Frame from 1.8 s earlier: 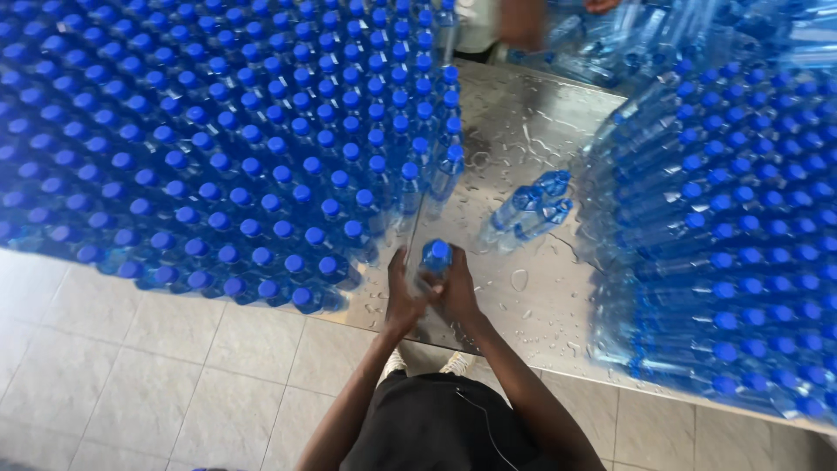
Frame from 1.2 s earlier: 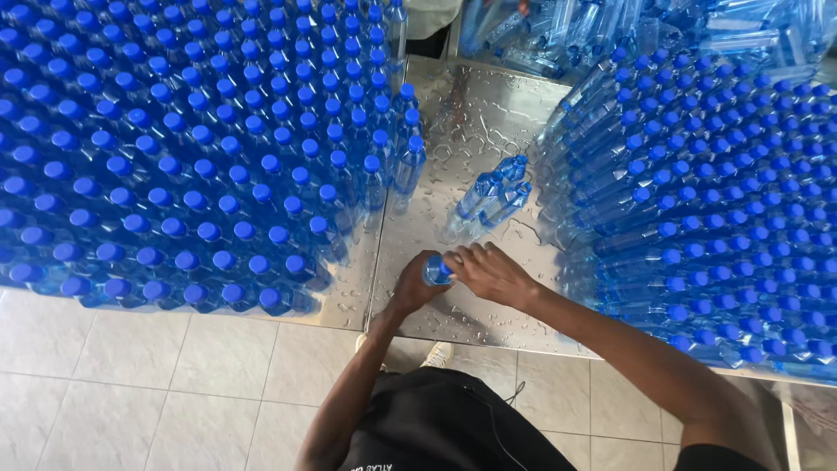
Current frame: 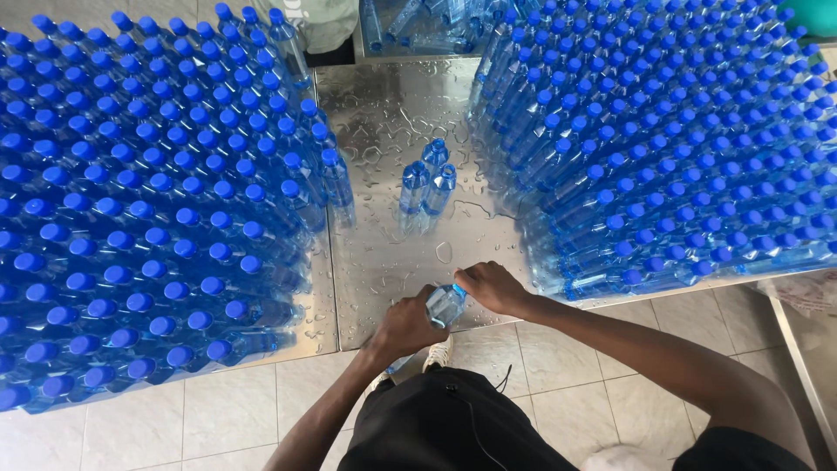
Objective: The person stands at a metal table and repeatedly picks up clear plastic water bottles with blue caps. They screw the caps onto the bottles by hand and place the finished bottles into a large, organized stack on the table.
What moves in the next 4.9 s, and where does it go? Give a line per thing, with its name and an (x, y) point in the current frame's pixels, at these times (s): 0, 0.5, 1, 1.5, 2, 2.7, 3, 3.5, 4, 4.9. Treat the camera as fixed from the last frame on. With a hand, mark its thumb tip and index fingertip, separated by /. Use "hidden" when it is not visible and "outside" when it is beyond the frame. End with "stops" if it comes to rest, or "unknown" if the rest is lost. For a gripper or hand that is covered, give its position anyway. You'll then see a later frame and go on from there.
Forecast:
clear water bottle with blue cap: (432, 318) (434, 353) (465, 285) (540, 219) hidden hidden hidden hidden hidden hidden
clear water bottle with blue cap: hidden hidden hidden hidden (289, 273) (408, 290) (409, 296) (406, 294) (389, 286) (412, 327)
left hand: (455, 334)/(439, 295) (458, 346)/(467, 353) (487, 294)/(478, 264) (421, 325)/(405, 290) (329, 358)/(304, 339) (403, 315)/(377, 279) (416, 286)/(402, 262) (411, 287)/(393, 268) (419, 299)/(388, 267) (425, 353)/(430, 308)
right hand: (454, 280)/(467, 284) (476, 282)/(500, 307) (500, 269)/(501, 267) (539, 203)/(550, 192) (271, 302)/(273, 261) (399, 306)/(409, 279) (410, 292)/(407, 301) (403, 294)/(402, 296) (402, 322)/(399, 283) (448, 338)/(452, 304)

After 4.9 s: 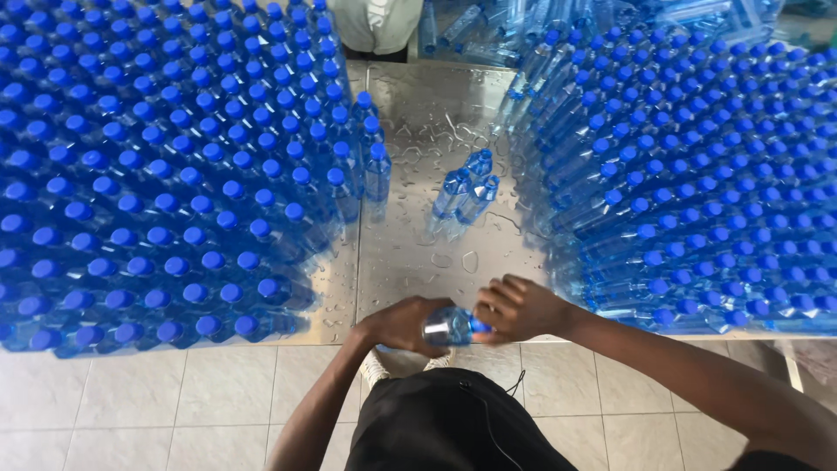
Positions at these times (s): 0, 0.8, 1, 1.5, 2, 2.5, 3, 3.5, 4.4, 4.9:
clear water bottle with blue cap: (438, 328) (501, 327) (531, 306) (586, 250) hidden hidden hidden hidden hidden hidden
clear water bottle with blue cap: (377, 177) (377, 177) (377, 177) (377, 177) (377, 177) (397, 231) (435, 286) (452, 270) (425, 287) (432, 287)
left hand: (448, 356)/(457, 312) (515, 338)/(524, 307) (543, 320)/(550, 290) (506, 294)/(492, 254) (383, 362)/(370, 328) (373, 330)/(358, 308) (456, 317)/(440, 270) (461, 293)/(444, 263) (435, 305)/(420, 276) (445, 303)/(442, 270)
right hand: (474, 345)/(481, 311) (550, 318)/(554, 337) (586, 288)/(586, 295) (596, 234)/(606, 224) (391, 228)/(401, 194) (379, 237)/(402, 211) (451, 298)/(441, 274) (488, 257)/(483, 233) (460, 268)/(457, 257) (475, 253)/(472, 279)

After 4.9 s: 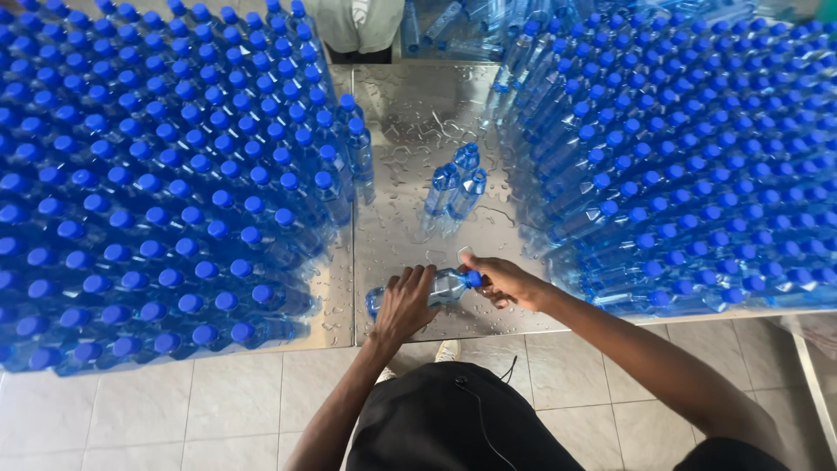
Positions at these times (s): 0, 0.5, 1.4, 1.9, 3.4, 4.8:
clear water bottle with blue cap: (425, 290) (431, 294) (471, 343) (508, 299) hidden hidden
clear water bottle with blue cap: (333, 203) (333, 203) (333, 203) (333, 203) (361, 246) (438, 292)
left hand: (439, 305)/(434, 273) (444, 314)/(441, 273) (491, 366)/(510, 332) (521, 305)/(528, 283) (355, 348)/(340, 326) (464, 313)/(439, 278)
right hand: (464, 254)/(464, 279) (469, 290)/(486, 295) (523, 353)/(525, 329) (556, 282)/(557, 284) (346, 260)/(361, 235) (466, 267)/(456, 253)

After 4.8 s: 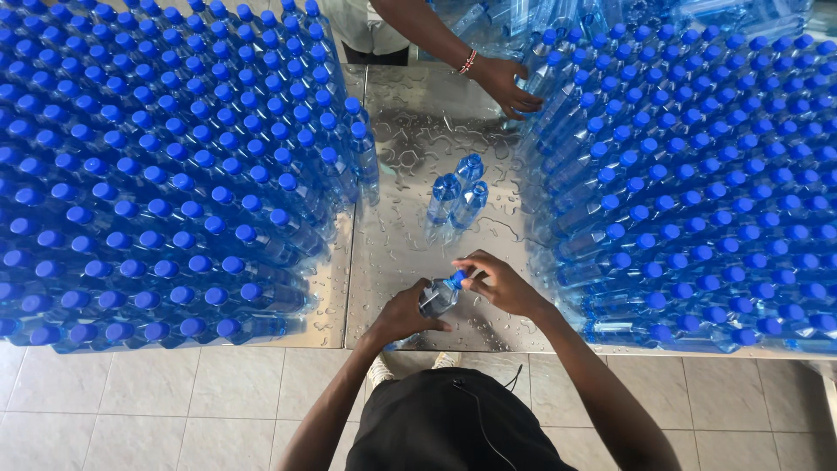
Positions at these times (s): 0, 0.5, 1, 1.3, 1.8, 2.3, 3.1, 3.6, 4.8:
clear water bottle with blue cap: (432, 302) (426, 295) (427, 303) (451, 319) (487, 337) (497, 349) (555, 318) hidden hidden
left hand: (456, 327)/(435, 287) (442, 317)/(430, 278) (436, 330)/(435, 289) (454, 345)/(464, 310) (485, 364)/(495, 333) (500, 385)/(511, 345) (565, 347)/(566, 298) (415, 350)/(404, 314) (434, 312)/(411, 260)
right hand: (462, 280)/(453, 264) (462, 283)/(460, 252) (468, 297)/(477, 269) (487, 310)/(500, 342) (515, 332)/(523, 344) (519, 372)/(534, 350) (575, 323)/(581, 309) (525, 302)/(533, 286) (432, 284)/(407, 265)

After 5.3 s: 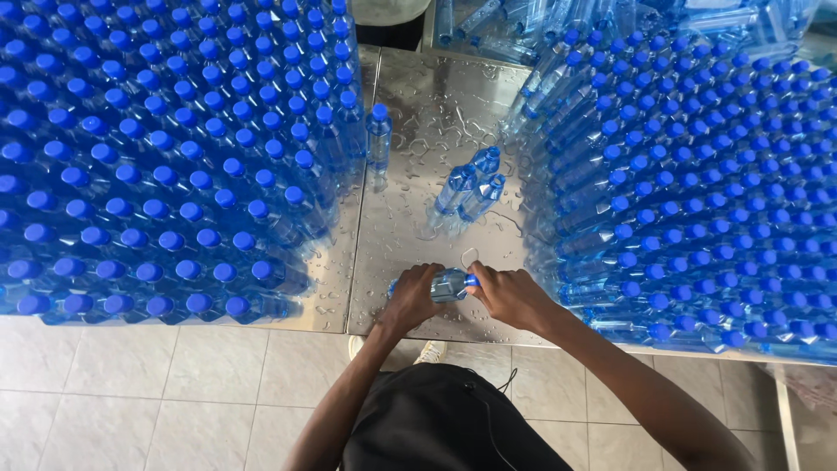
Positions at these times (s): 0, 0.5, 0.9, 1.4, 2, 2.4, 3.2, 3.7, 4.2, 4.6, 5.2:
clear water bottle with blue cap: (438, 285) (448, 311) (413, 319) (460, 341) (557, 341) (589, 323) stops
clear water bottle with blue cap: hidden hidden hidden hidden hidden hidden (308, 224) (379, 263) (405, 290) (411, 285) (405, 273)
left hand: (444, 305)/(445, 269) (458, 338)/(471, 289) (426, 345)/(428, 303) (466, 353)/(482, 330) (563, 370)/(571, 311) (469, 335)/(465, 295) (349, 358)/(344, 322) (354, 305)/(339, 278) (418, 285)/(402, 273) (421, 283)/(401, 273) (433, 286)/(405, 259)
right hand: (471, 289)/(475, 276) (482, 318)/(497, 291) (448, 310)/(460, 312) (506, 337)/(516, 347) (578, 342)/(583, 331) (614, 327)/(624, 318) (307, 245)/(322, 204) (362, 277)/(393, 260) (396, 296)/(404, 297) (406, 286)/(406, 290) (397, 301)/(410, 269)

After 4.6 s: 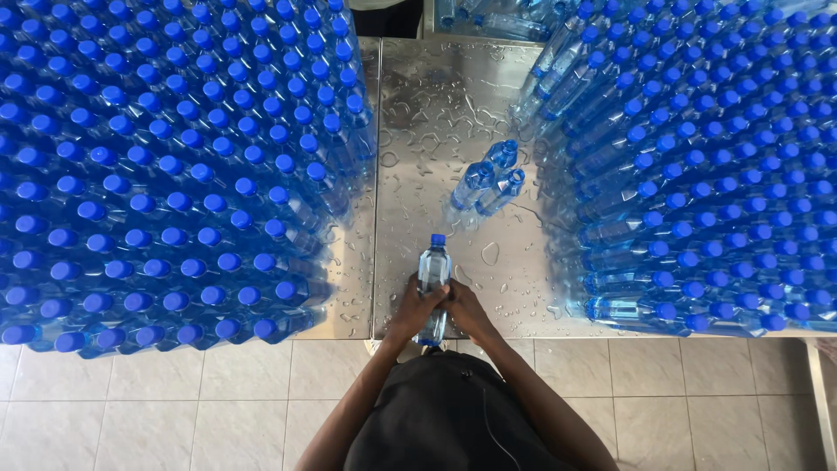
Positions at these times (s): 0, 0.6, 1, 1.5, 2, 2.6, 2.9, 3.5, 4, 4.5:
clear water bottle with blue cap: (434, 285) (428, 276) (437, 288) (445, 306) (459, 304) (479, 300) (522, 254) hidden hidden hidden
clear water bottle with blue cap: hidden hidden hidden hidden hidden hidden hidden hidden (329, 196) (399, 278)
left hand: (444, 283)/(422, 272) (459, 288)/(427, 260) (456, 316)/(441, 272) (450, 335)/(455, 289) (477, 324)/(471, 286) (487, 303)/(504, 287) (535, 283)/(513, 229) (415, 343)/(403, 309) (388, 346)/(376, 316) (424, 297)/(386, 247)
right hand: (430, 289)/(429, 292) (423, 305)/(432, 271) (461, 291)/(443, 261) (467, 313)/(481, 287) (502, 272)/(514, 297) (529, 289)/(541, 320) (541, 243)/(548, 238) (583, 136)/(583, 136) (313, 207)/(331, 169) (396, 306)/(401, 279)

